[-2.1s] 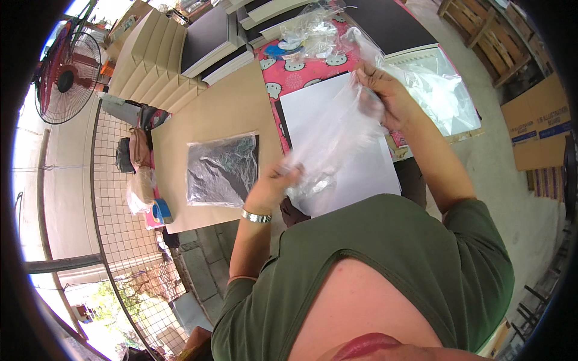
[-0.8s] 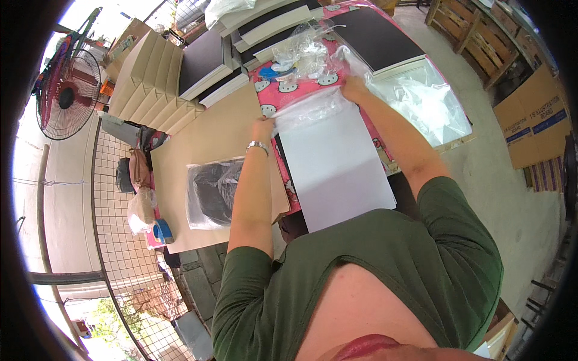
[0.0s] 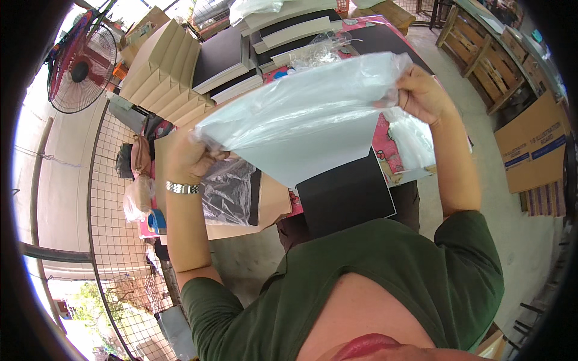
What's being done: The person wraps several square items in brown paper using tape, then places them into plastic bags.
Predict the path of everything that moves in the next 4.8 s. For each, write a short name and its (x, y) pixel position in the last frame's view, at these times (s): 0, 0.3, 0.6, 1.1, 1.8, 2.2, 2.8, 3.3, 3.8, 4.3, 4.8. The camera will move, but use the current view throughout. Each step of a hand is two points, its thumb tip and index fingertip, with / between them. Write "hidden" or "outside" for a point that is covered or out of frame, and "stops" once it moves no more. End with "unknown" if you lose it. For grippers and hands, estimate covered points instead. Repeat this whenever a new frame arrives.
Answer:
white board sheet: (307, 131) (298, 106) (307, 121) (323, 175) (232, 170) (229, 179) (233, 176) stops
clear plastic bag: (303, 99) (296, 101) (306, 119) (321, 175) (232, 170) (229, 179) (233, 176) stops
clear plastic bag: (368, 78) (368, 78) (368, 78) (368, 78) (368, 78) (368, 78) (313, 135) (362, 144) (351, 143) (324, 160) (315, 157)
left hand: (215, 121)/(223, 118) (261, 158)/(263, 161) (280, 182)/(285, 184) (302, 241)/(306, 242) (254, 210)/(257, 207) (254, 217)/(260, 216) (310, 179)/(298, 157) (346, 195)/(347, 170) (296, 163)/(310, 152) (283, 184)/(287, 181) (280, 191)/(286, 189)
right hand: (391, 76)/(374, 65) (374, 128)/(368, 123) (373, 158)/(369, 156) (380, 222)/(376, 221) (268, 142)/(270, 146) (266, 135)/(269, 134) (316, 156)/(306, 153) (332, 73)/(327, 72) (291, 155)/(284, 144) (353, 132)/(343, 121) (353, 114)/(365, 125)

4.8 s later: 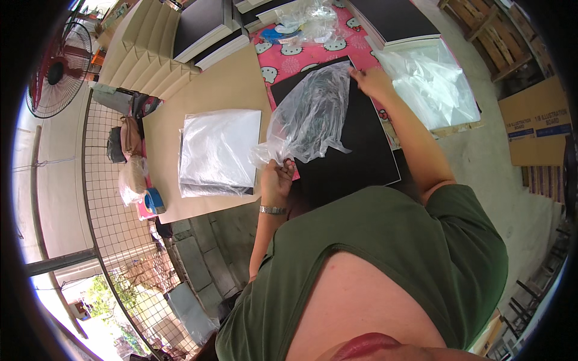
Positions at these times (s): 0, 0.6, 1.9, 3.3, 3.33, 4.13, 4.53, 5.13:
black board sheet: (348, 149) (348, 149) (348, 149) (348, 149) (348, 149) (322, 124) (317, 111) (325, 137)
clear plastic bag: (309, 117) (305, 171) (302, 133) (310, 98) (310, 94) (294, 48) (307, 90) (318, 137)
left hand: (274, 157)/(280, 154) (299, 214)/(295, 200) (243, 144)/(247, 129) (257, 111)/(263, 108) (259, 106)/(263, 103) (219, 79)/(225, 78) (264, 140)/(265, 142) (303, 198)/(305, 198)
right hand: (348, 70)/(363, 81) (274, 134)/(276, 130) (350, 78)/(342, 84) (355, 66)/(349, 57) (350, 66)/(344, 55) (360, 14)/(351, 15) (381, 106)/(375, 103) (391, 186)/(396, 186)

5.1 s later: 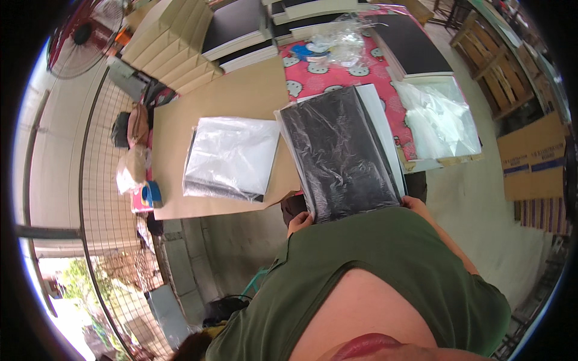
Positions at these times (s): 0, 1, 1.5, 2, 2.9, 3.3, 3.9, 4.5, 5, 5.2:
black board sheet: (341, 155) (225, 160) (226, 158) (216, 161) stops
clear plastic bag: (339, 153) (223, 158) (222, 157) (215, 161) stops
clear plastic bag: hidden hidden (444, 125) (434, 120) (400, 147) (388, 125) (386, 123) (354, 166) (338, 161) (359, 157)
left hand: (312, 212)/(312, 213) (249, 200)/(252, 203) (234, 195)/(231, 200) (282, 157)/(282, 161) (378, 129)/(375, 121) (367, 108)/(364, 98) (357, 109)/(352, 99) (286, 151)/(300, 148) (263, 160)/(280, 153) (291, 173)/(300, 160)
right hand: (397, 207)/(401, 208) (263, 143)/(263, 131) (426, 95)/(430, 79) (430, 154)/(429, 140) (396, 114)/(397, 118) (394, 95)/(393, 99) (385, 91)/(387, 97) (397, 147)/(389, 152) (395, 123)/(388, 127) (395, 103)/(390, 115)

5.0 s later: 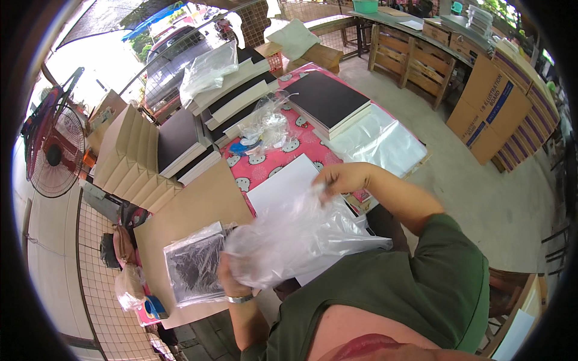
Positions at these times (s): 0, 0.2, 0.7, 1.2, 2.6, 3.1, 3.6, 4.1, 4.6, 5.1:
white board sheet: (287, 194) (287, 194) (287, 194) (301, 212) (260, 178) (276, 222) (227, 243) (203, 264) (213, 262) (213, 262)
clear plastic bag: (284, 236) (300, 226) (275, 193) (276, 178) (259, 169) (276, 218) (228, 241) (204, 265) (213, 262) (213, 262)
clear plastic bag: hidden hidden (289, 244) (301, 228) (301, 228) (301, 228) (301, 228) (301, 228) (281, 251) (288, 247)
left hand: (233, 257)/(246, 246) (259, 260)/(264, 246) (238, 211)/(245, 207) (242, 196)/(244, 196) (239, 214)/(250, 214) (283, 272)/(281, 270) (241, 297)/(252, 302) (239, 312)/(237, 303) (272, 259)/(266, 230) (277, 249)/(259, 226)
right hand: (317, 186)/(314, 191) (312, 169)/(313, 180) (308, 159)/(302, 156) (304, 158)/(302, 157) (324, 161)/(315, 159) (339, 222)/(344, 224) (283, 248)/(280, 240) (227, 244)/(226, 235) (280, 217)/(270, 211) (290, 230)/(284, 222)

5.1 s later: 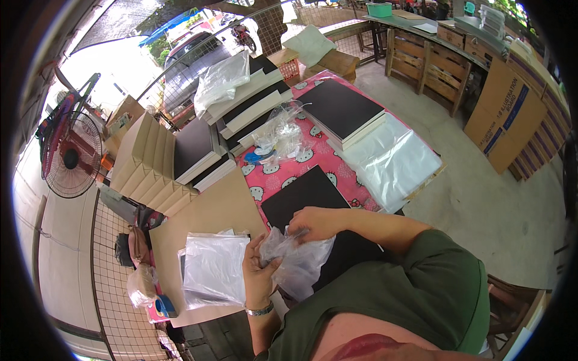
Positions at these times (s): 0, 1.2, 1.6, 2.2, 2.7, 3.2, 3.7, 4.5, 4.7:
black board sheet: (321, 203) (321, 203) (321, 203) (321, 203) (327, 230) (330, 233) (296, 220) (265, 192) (263, 197)
clear plastic bag: (296, 257) (289, 257) (296, 246) (305, 228) (292, 192) (295, 193) (261, 167) (264, 185) (262, 194)
left hand: (283, 260)/(267, 237) (229, 265)/(241, 259) (250, 271)/(251, 251) (263, 276)/(265, 259) (261, 203)/(261, 203) (266, 205)/(269, 212) (214, 193)/(217, 199) (255, 245)/(259, 243) (264, 256)/(270, 256)
right hand: (298, 242)/(292, 234) (330, 224)/(322, 231) (324, 207)/(316, 211) (330, 180)/(320, 173) (318, 168)/(318, 162) (320, 169)/(322, 165) (295, 133)/(297, 133) (340, 193)/(334, 190) (334, 202)/(332, 199)

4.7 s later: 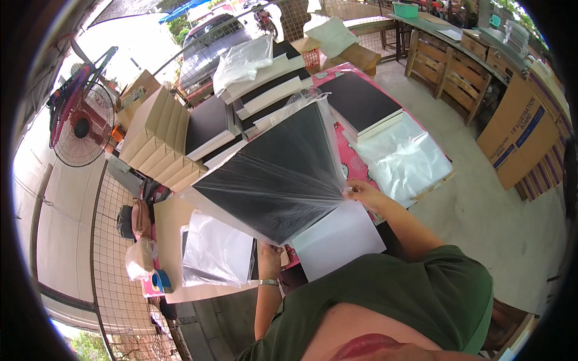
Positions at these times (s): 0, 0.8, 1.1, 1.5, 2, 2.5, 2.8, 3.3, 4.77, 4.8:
black board sheet: (275, 179) (266, 231) (222, 237) (219, 249) stops
clear plastic bag: (274, 176) (263, 227) (219, 234) (214, 248) stops
clear plastic bag: hidden hidden hidden (404, 156) (394, 155) (394, 161) (368, 201) (328, 244) (320, 227) (320, 227)
left hand: (268, 239)/(274, 239) (253, 283)/(258, 286) (238, 283)/(240, 281) (245, 283)/(243, 282) (248, 275)/(243, 271) (247, 271)/(242, 267) (275, 255)/(271, 253) (302, 230)/(299, 229) (287, 227)/(276, 209) (288, 226)/(276, 209)
right hand: (344, 192)/(342, 190) (320, 236)/(325, 235) (259, 217)/(259, 214) (380, 131)/(381, 123) (389, 184)/(393, 179) (363, 181)/(365, 178) (302, 240)/(298, 232) (292, 218)/(294, 210) (303, 193)/(312, 197) (302, 191)/(310, 195)

